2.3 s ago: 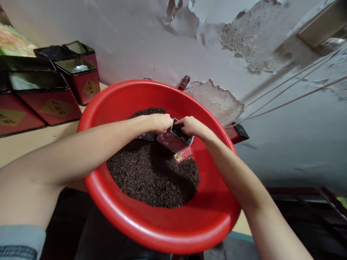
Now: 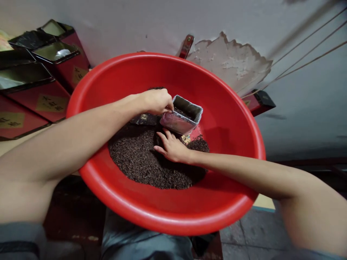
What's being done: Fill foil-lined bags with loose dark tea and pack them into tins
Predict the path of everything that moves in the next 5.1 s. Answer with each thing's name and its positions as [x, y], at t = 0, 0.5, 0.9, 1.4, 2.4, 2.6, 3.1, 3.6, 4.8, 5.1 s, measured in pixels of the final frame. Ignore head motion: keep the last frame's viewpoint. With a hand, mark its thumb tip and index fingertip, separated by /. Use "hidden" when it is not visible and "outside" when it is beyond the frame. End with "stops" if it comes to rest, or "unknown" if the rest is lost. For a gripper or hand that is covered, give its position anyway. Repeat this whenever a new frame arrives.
plastic-lined rectangular tea tin: [182, 117] [181, 117] [183, 114] [181, 114] [182, 116] [181, 117] [182, 116] [187, 109] [180, 119] [182, 116]
left hand: [168, 111]/[169, 115] [168, 111]/[168, 114] [166, 111]/[165, 115] [168, 110]/[168, 115] [164, 112]/[163, 118] [168, 113]/[166, 117] [171, 106]/[165, 109] stops
right hand: [153, 147]/[157, 133] [150, 145]/[158, 131] [147, 143]/[156, 133] [156, 137]/[161, 132] [146, 150]/[151, 146] [144, 147]/[145, 137] [142, 165]/[144, 151] [154, 126]/[167, 132] [180, 108]/[185, 114] [158, 167]/[154, 150]

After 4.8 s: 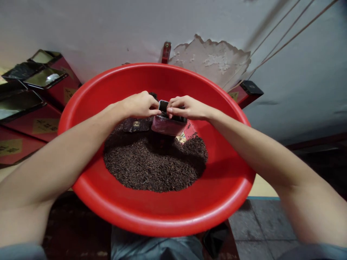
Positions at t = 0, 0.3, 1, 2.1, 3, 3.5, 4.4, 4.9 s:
right hand: [163, 113]/[172, 117] [153, 172]/[149, 155] [149, 170]/[141, 163] [169, 92]/[179, 92] [168, 119]/[170, 119] [149, 179]/[146, 159] [142, 195]/[146, 173] [145, 189]/[149, 177]

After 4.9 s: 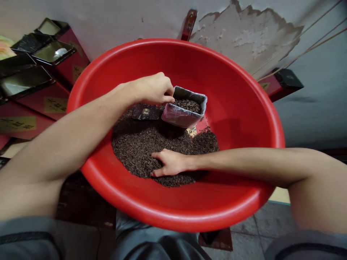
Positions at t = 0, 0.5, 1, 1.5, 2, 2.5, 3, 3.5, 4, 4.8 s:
right hand: [150, 177]/[154, 166] [144, 163]/[151, 156] [157, 164]/[152, 153] [153, 154]/[152, 150] [191, 72]/[196, 78] [196, 69]/[201, 77] [195, 74]/[199, 77] [195, 69]/[193, 70] [190, 74]/[185, 73] [177, 98]/[175, 84]

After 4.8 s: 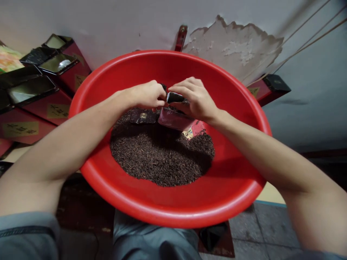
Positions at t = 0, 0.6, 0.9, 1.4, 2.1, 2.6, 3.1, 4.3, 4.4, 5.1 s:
plastic-lined rectangular tea tin: [176, 115] [178, 113] [178, 113] [185, 104] [177, 114] stops
right hand: [171, 103]/[169, 91] [146, 178]/[142, 163] [150, 180]/[146, 173] [158, 117]/[155, 111] [188, 73]/[184, 68] [178, 78]/[179, 77] [179, 88]/[172, 89] [147, 159]/[151, 152] [149, 165]/[150, 154] [152, 156]/[147, 148]

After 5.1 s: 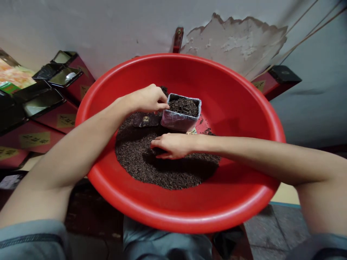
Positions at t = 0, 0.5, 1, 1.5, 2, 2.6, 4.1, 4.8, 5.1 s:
left hand: [167, 108]/[164, 112] [167, 108]/[164, 113] [166, 108]/[163, 113] [166, 108]/[164, 113] [169, 105]/[171, 103] [174, 115]/[179, 108] [174, 121]/[181, 106] [177, 123]/[178, 112] [179, 112]/[184, 103]
right hand: [156, 159]/[152, 151] [176, 103]/[174, 96] [172, 108]/[168, 105] [175, 104]/[171, 104] [185, 103]/[182, 107] [200, 97]/[191, 104] [195, 105]/[183, 112] [192, 109]/[187, 115] [192, 103]/[186, 107]

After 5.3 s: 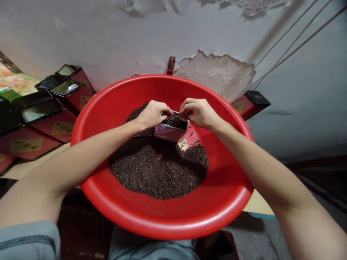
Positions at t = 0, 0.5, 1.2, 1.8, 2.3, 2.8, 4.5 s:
left hand: [168, 115]/[174, 116] [165, 111]/[165, 103] [162, 116]/[164, 108] [163, 121]/[161, 116] [169, 155]/[165, 146] [147, 177]/[156, 174] [161, 136]/[164, 138]
right hand: [184, 113]/[180, 117] [155, 164]/[155, 154] [153, 175]/[149, 171] [165, 133]/[162, 129] [182, 115]/[178, 112] [180, 118]/[173, 116] unknown

